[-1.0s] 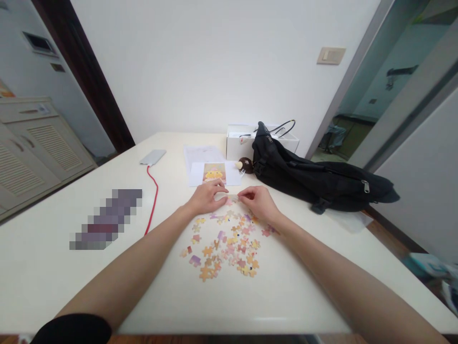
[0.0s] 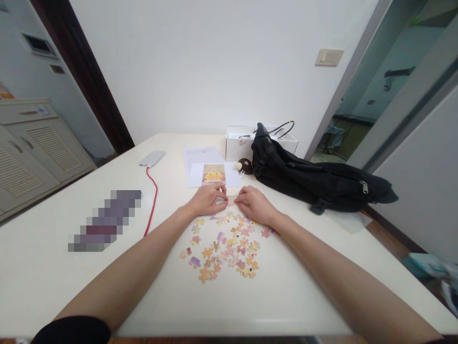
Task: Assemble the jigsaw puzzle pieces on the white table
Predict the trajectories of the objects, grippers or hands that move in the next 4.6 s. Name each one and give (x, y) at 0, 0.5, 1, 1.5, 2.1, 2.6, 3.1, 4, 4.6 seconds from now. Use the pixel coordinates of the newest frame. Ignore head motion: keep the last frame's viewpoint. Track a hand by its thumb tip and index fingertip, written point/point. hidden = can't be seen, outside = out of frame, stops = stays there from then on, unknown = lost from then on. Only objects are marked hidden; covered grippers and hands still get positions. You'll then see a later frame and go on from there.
left hand: (227, 201)/(228, 202) (227, 201)/(228, 202) (228, 201)/(228, 202) (212, 179)/(213, 183) (211, 187)/(213, 187) (208, 185)/(210, 185) (210, 185)/(210, 184) (215, 189)/(214, 186) (213, 186)/(211, 183)
right hand: (239, 203)/(234, 203) (236, 207)/(236, 209) (247, 199)/(238, 200) (255, 191)/(248, 191) (257, 189)/(250, 188) (255, 189)/(249, 187) stops

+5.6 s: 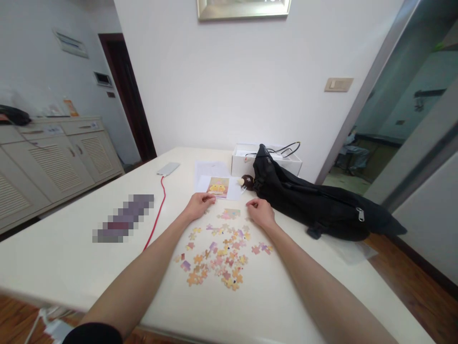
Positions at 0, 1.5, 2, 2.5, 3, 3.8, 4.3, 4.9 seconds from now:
right hand: (251, 206)/(247, 206) (250, 207)/(246, 207) (250, 207)/(246, 207) (251, 217)/(251, 217) (250, 217)/(250, 218) (248, 217)/(248, 217) (248, 211)/(247, 213) (248, 212)/(249, 215)

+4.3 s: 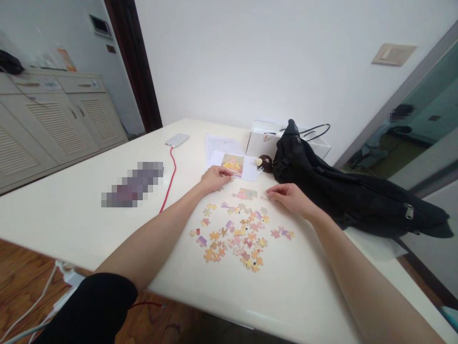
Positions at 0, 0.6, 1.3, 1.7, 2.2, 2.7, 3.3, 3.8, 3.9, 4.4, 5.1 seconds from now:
right hand: (269, 193)/(266, 195) (269, 195)/(268, 198) (269, 193)/(264, 198) (268, 193)/(265, 198) (269, 192)/(265, 197) (269, 192)/(265, 197) (269, 192)/(265, 197) (269, 193)/(265, 197) (269, 192)/(265, 197) (269, 192)/(265, 197) (216, 211)/(209, 211)

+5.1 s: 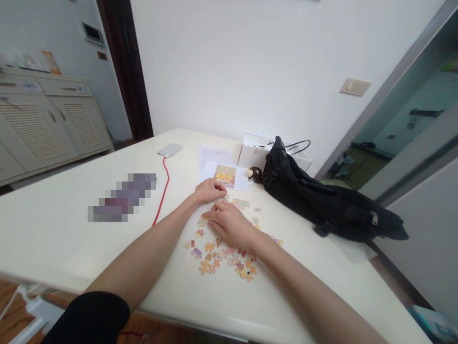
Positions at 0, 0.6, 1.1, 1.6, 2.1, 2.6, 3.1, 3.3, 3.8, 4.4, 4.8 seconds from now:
pale yellow puzzle piece: (203, 218) (233, 201) (236, 196) (238, 194) (236, 198) (233, 197) (235, 196) (235, 196) (233, 201) stops
left hand: (223, 194)/(224, 194) (224, 193)/(225, 189) (234, 195)/(236, 191) (231, 193)/(235, 193) (229, 196)/(234, 196) (230, 192)/(234, 192) (236, 195)/(237, 194) (235, 197)/(238, 191) (230, 195)/(231, 195) (225, 197)/(228, 198) (225, 198)/(228, 200)
right hand: (210, 222)/(203, 222) (236, 200)/(233, 201) (243, 196)/(238, 196) (247, 196)/(241, 195) (245, 199)/(240, 200) (241, 200)/(237, 199) (241, 193)/(238, 197) (242, 193)/(239, 197) (243, 198)/(240, 202) stops

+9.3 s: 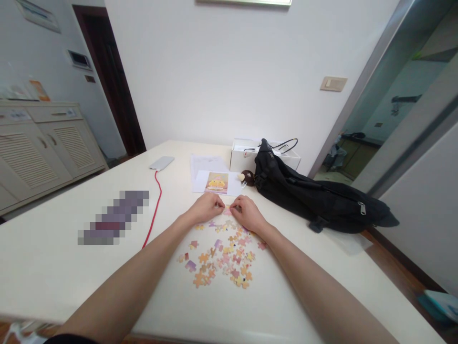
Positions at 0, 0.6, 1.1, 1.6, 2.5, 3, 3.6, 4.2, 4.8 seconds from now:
left hand: (221, 208)/(226, 211) (221, 208)/(224, 212) (220, 206)/(223, 207) (222, 206)/(225, 210) (221, 207)/(223, 212) (221, 204)/(224, 205) (223, 208)/(222, 208) (220, 203)/(222, 203) (211, 192)/(212, 191)
right hand: (232, 208)/(229, 211) (232, 208)/(230, 211) (236, 209)/(230, 211) (237, 208)/(229, 210) (238, 207)/(230, 211) (238, 207)/(230, 211) (237, 208)/(229, 212) (238, 208)/(230, 211) (251, 196)/(241, 194)

